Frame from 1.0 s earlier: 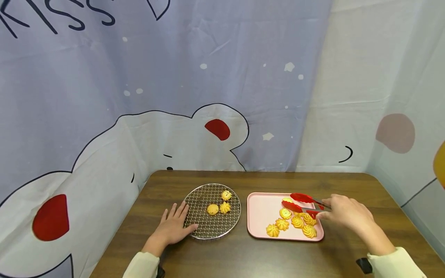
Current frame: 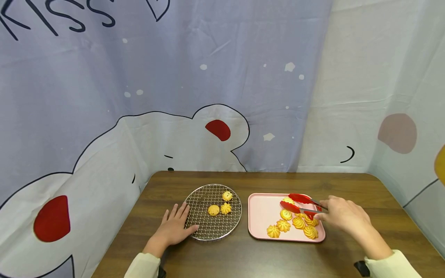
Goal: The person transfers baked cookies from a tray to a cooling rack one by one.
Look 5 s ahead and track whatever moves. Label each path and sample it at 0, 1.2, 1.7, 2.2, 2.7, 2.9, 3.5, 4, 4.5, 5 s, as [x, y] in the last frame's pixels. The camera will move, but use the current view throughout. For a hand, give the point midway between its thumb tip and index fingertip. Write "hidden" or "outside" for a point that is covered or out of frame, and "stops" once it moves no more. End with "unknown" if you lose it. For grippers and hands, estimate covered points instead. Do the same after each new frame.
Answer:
red-tipped metal tongs: [309, 206] [306, 203] [298, 205] [290, 207] [280, 207] [276, 208] [258, 208] [243, 205] [233, 201] [231, 199]
pale yellow swirl cookie: [288, 201] [284, 195] [275, 197] [268, 200] [258, 201] [253, 201] [236, 204] [220, 202] [213, 198] [213, 199]
right hand: [312, 209] [309, 207] [300, 209] [293, 211] [285, 211] [280, 212] [261, 212] [246, 207] [235, 202] [232, 199]

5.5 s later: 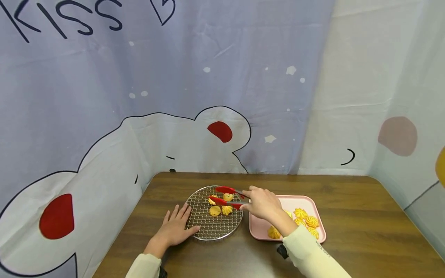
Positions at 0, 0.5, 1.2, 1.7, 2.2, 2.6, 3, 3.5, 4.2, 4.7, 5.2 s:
red-tipped metal tongs: [236, 198] [251, 198] [274, 203] [287, 208] [300, 214] [309, 217] [316, 219] [325, 221] [317, 223] [314, 221] [311, 218]
right hand: [238, 199] [253, 200] [277, 204] [292, 212] [304, 219] [313, 223] [320, 224] [328, 227] [322, 227] [317, 225] [314, 222]

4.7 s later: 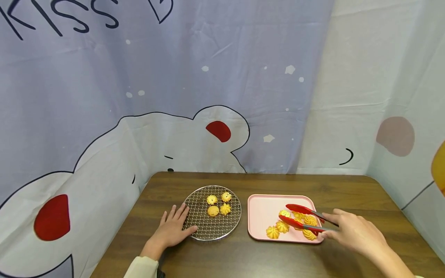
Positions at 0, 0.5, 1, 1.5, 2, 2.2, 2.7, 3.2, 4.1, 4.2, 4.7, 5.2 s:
red-tipped metal tongs: [312, 221] [310, 218] [308, 219] [307, 218] [306, 218] [305, 216] [305, 216] [299, 214] [281, 211] [279, 210] [267, 208] [257, 205]
pale yellow swirl cookie: [284, 215] [284, 215] [284, 215] [284, 215] [284, 215] [284, 212] [283, 211] [276, 209] [259, 207] [256, 206] [246, 205] [237, 204]
right hand: [316, 225] [312, 221] [311, 222] [310, 221] [308, 220] [308, 219] [307, 220] [302, 218] [283, 213] [281, 213] [270, 210] [258, 206]

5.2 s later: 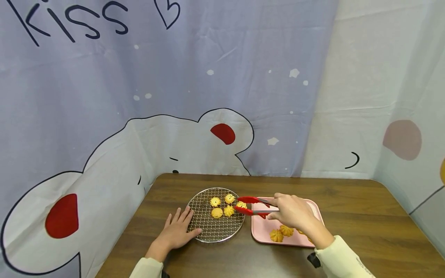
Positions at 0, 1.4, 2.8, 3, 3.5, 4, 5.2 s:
red-tipped metal tongs: [261, 207] [260, 201] [300, 211] [304, 213] [312, 219] [318, 229] [314, 232]
right hand: [262, 208] [263, 203] [303, 214] [308, 216] [316, 224] [323, 233] [319, 234]

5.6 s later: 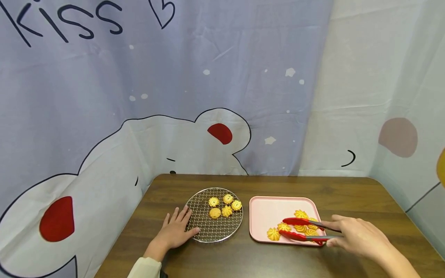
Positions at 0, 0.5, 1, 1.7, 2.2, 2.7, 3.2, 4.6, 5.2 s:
red-tipped metal tongs: [312, 231] [309, 226] [299, 223] [280, 216] [272, 215] [262, 214] [256, 216] stops
golden ridged star cookie: [284, 228] [281, 223] [270, 220] [254, 216] [244, 215] [236, 216] [231, 218] stops
right hand: [318, 234] [315, 229] [304, 224] [286, 218] [275, 215] [266, 215] [261, 216] stops

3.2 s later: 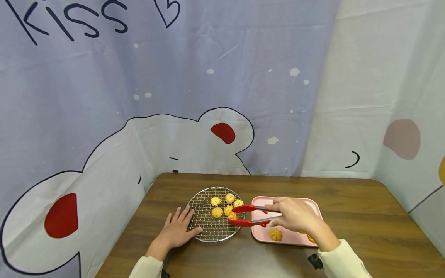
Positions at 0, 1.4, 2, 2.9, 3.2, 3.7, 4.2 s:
red-tipped metal tongs: [259, 215] [257, 215] [259, 215] [283, 219] [292, 223] [302, 229] [304, 230]
right hand: [263, 216] [260, 215] [263, 215] [289, 220] [296, 225] [306, 230] [308, 231]

